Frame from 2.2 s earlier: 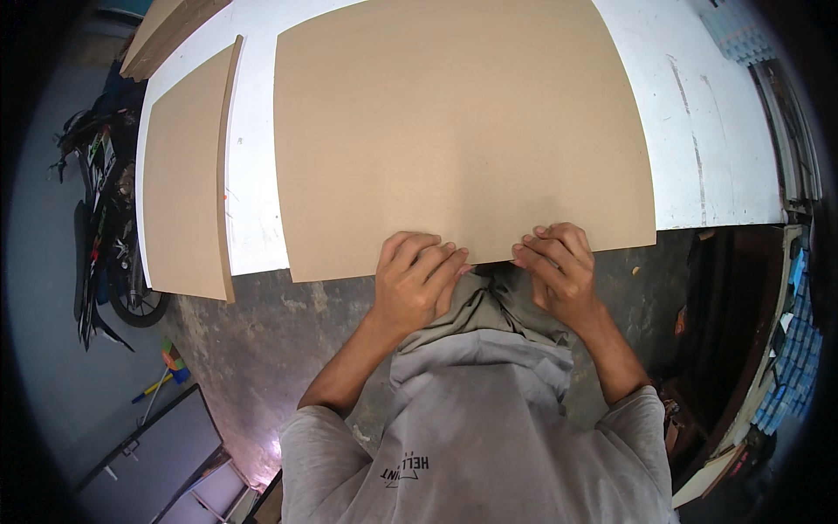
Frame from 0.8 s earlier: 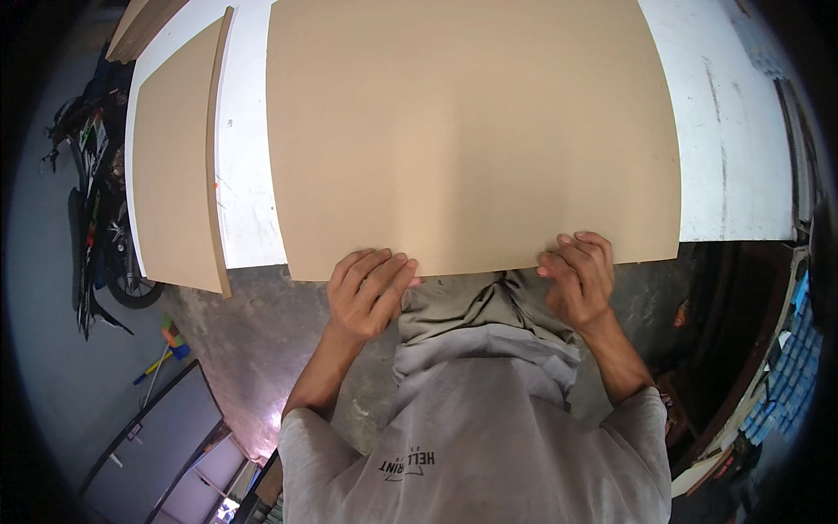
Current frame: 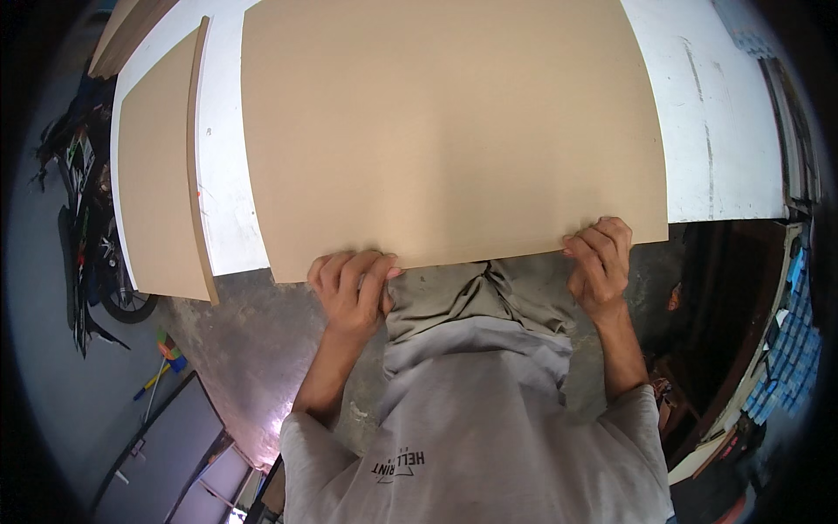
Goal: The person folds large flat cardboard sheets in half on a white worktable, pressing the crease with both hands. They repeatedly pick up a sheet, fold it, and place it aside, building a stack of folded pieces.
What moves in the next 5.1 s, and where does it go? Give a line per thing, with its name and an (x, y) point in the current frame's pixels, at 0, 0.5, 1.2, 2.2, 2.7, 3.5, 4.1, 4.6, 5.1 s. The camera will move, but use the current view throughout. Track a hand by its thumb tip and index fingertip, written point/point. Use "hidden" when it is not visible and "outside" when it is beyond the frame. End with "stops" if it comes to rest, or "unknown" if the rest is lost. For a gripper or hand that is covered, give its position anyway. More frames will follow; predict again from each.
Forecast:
brown cardboard sheet: (452, 111) (440, 101) (450, 86) (421, 84) (405, 88) outside (46, 207) (161, 192) (161, 176)
brown cardboard sheet: hidden hidden hidden hidden hidden (366, 130) (366, 130) (366, 130) (429, 100)
left hand: (392, 266)/(387, 257) (391, 260)/(387, 248) (429, 224)/(388, 160) (466, 206)/(436, 146) (341, 196)/(305, 147) (144, 154)/(148, 155) (80, 220)/(79, 216) (218, 156)/(214, 163) (451, 261)/(449, 237)
right hand: (569, 250)/(570, 240) (579, 245)/(576, 235) (501, 195)/(537, 132) (489, 172)/(505, 111) (497, 176)/(512, 114) (650, 297)/(680, 294) (616, 266)/(629, 252) (575, 241)/(585, 219) (546, 243)/(546, 227)

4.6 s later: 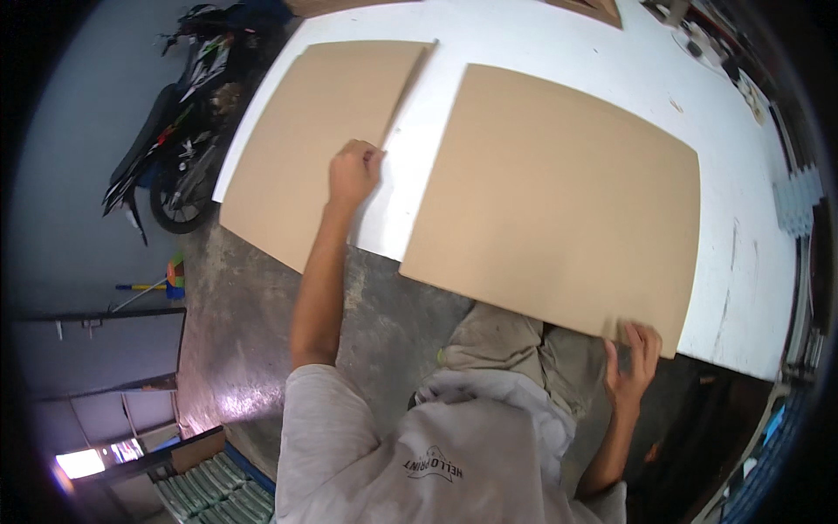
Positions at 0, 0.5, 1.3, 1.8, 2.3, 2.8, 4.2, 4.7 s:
brown cardboard sheet: (566, 196) (592, 211) (602, 219) (600, 217) (601, 220) (577, 198) (564, 197) (568, 202)
left hand: (379, 152)/(370, 154) (529, 323)/(539, 303) (527, 322)/(526, 306) (479, 304)/(482, 293) (470, 300)/(478, 293) (485, 301)/(489, 278) (483, 249)/(460, 202) (572, 266)/(562, 219)
right hand: (612, 343)/(626, 327) (591, 339)/(598, 325) (587, 342)/(591, 332) (590, 340)/(596, 331) (607, 343)/(615, 339) (610, 343)/(620, 342) (583, 272)/(611, 239) (583, 268)/(609, 236)

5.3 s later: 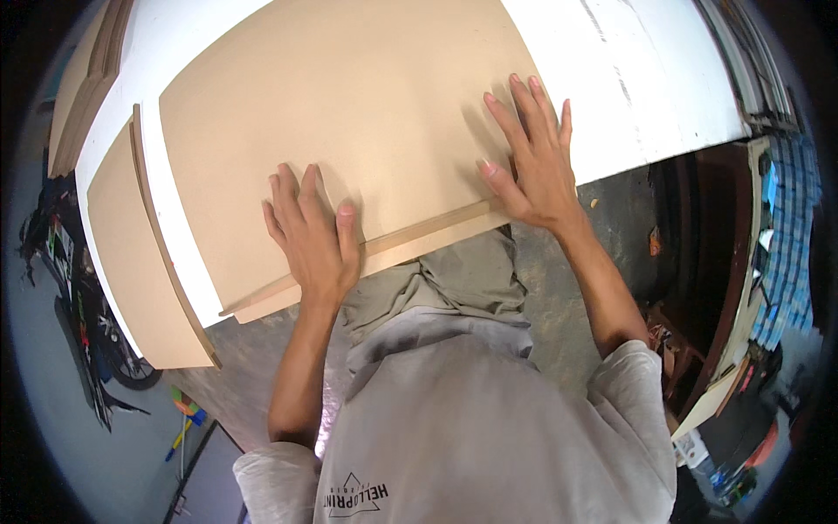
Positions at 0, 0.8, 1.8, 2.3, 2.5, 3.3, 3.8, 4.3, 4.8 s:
brown cardboard sheet: (354, 118) (110, 110) (135, 266) (129, 268) (135, 263) (134, 250) stops
brown cardboard sheet: hidden (273, 177) (273, 177) (273, 177) (273, 177) (306, 146) (308, 150) (305, 153) (293, 147)
left hand: (346, 203)/(308, 169) (94, 260)/(105, 251) (170, 246)/(171, 244) (159, 236)/(161, 238) (170, 227)/(175, 234) (376, 277)/(364, 256) (374, 278)/(365, 261) (373, 276)/(369, 267) (366, 239)/(326, 188)
right hand: (481, 159)/(488, 94) (573, 255)/(599, 235) (520, 249)/(521, 240) (476, 239)/(474, 231) (477, 243)/(476, 236) (455, 242)/(446, 232) (446, 253)/(438, 239) (433, 254)/(428, 245) (408, 244)/(395, 195)

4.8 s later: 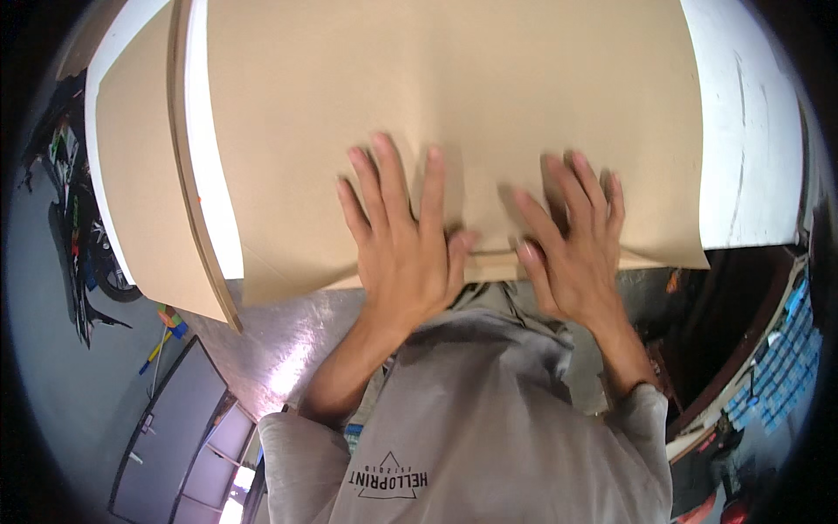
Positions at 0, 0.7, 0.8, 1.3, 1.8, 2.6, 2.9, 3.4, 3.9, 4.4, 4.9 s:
brown cardboard sheet: (452, 98) (499, 97) (496, 93) (400, 108) (415, 122) hidden (46, 238) (146, 190) (142, 174) stops
brown cardboard sheet: hidden hidden hidden hidden hidden (449, 66) (449, 66) (449, 66) (462, 74) (464, 90) (451, 97)
left hand: (464, 228)/(442, 155) (456, 202)/(431, 135) (461, 202)/(435, 133) (352, 210)/(312, 153) (423, 219)/(386, 170) unknown
right hand: (516, 251)/(522, 193) (579, 183)/(610, 120) (525, 181)/(558, 111) (516, 177)/(538, 110) (534, 226)/(545, 185) (646, 283)/(656, 273) (613, 281)/(620, 272) (569, 260)/(578, 247) (550, 257)/(550, 245) (550, 261)/(547, 255) (553, 250)/(547, 224)

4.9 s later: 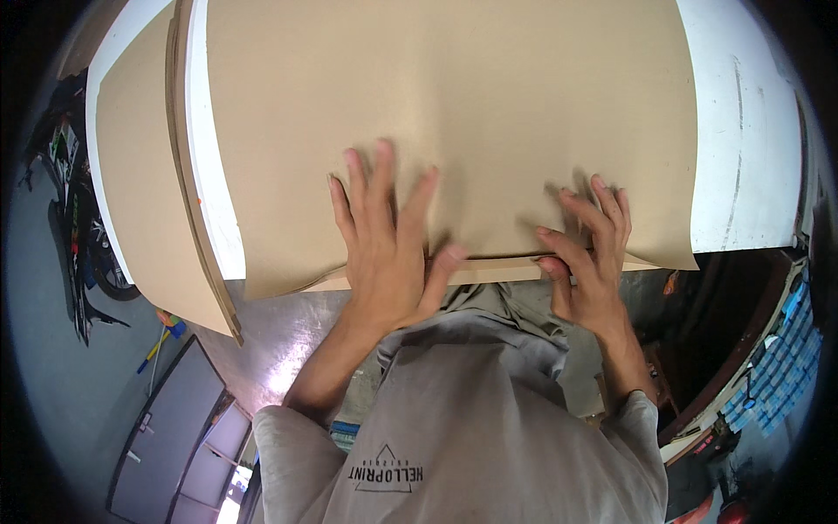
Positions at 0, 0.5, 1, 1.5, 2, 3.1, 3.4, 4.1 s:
brown cardboard sheet: (448, 102) (450, 94) (433, 105) (464, 89) (457, 95) (464, 83) (469, 66) hidden
left hand: (459, 237)/(432, 169) (443, 223)/(403, 153) (360, 208)/(313, 148) (341, 200)/(303, 141) (312, 205)/(286, 144) (297, 167)/(247, 138) (245, 195)/(214, 152) (45, 256)/(55, 245)
right hand: (547, 255)/(541, 229) (487, 176)/(512, 110) (493, 182)/(522, 118) (603, 190)/(630, 145) (625, 177)/(640, 124) (605, 151)/(642, 105) (660, 155)/(679, 121) (732, 236)/(744, 224)

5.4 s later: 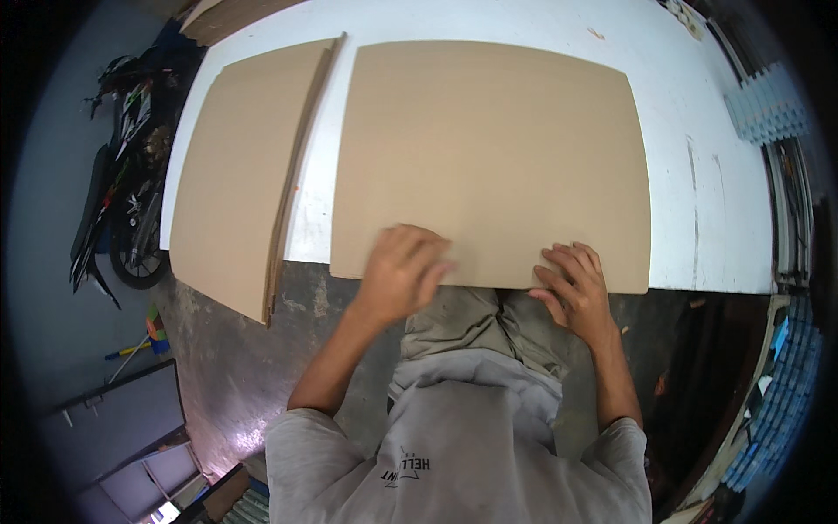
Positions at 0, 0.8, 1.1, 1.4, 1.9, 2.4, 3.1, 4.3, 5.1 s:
brown cardboard sheet: (494, 157) (517, 156) (515, 154) (511, 153) (507, 138) (474, 147) (511, 153) (504, 153) (526, 137)
left hand: (439, 261)/(437, 241) (479, 294)/(481, 281) (478, 296)/(482, 281) (477, 298)/(481, 285) (486, 267)/(483, 221) (484, 258)/(467, 202) (394, 213)/(382, 172) (382, 208)/(375, 168) (438, 217)/(420, 189)
right hand: (537, 290)/(540, 267) (541, 295)/(538, 284) (539, 296)/(539, 285) (536, 295)/(542, 289) (539, 282)/(540, 262) (512, 221)/(530, 182) (574, 243)/(600, 208) (439, 220)/(450, 169) (546, 215)/(572, 178)

